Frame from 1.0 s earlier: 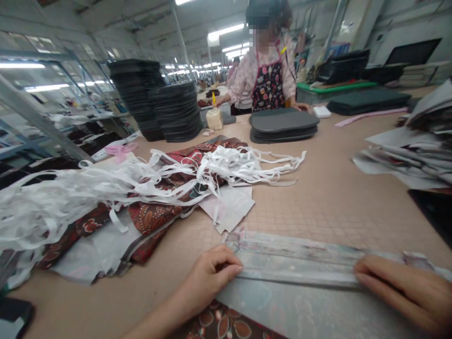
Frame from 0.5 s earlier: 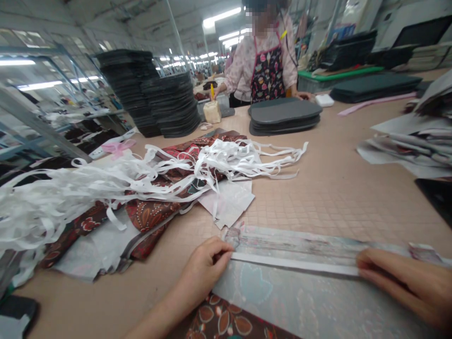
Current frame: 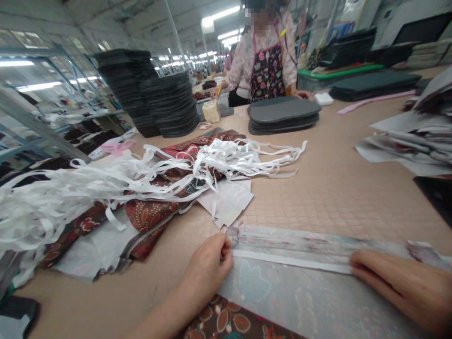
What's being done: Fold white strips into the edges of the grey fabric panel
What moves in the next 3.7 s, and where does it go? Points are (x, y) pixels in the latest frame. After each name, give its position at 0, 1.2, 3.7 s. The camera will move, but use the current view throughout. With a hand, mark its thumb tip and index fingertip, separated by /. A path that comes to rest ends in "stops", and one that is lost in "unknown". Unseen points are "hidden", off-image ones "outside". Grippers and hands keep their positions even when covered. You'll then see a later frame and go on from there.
white fabric strip: (291, 261) (301, 259) (387, 266)
grey fabric panel with red floral pattern: (313, 292) (313, 292) (388, 312)
left hand: (224, 254)/(227, 254) (254, 271)/(270, 265) (339, 263)/(353, 260)
right hand: (355, 272)/(352, 271) (348, 260)/(350, 267) outside/(421, 248)

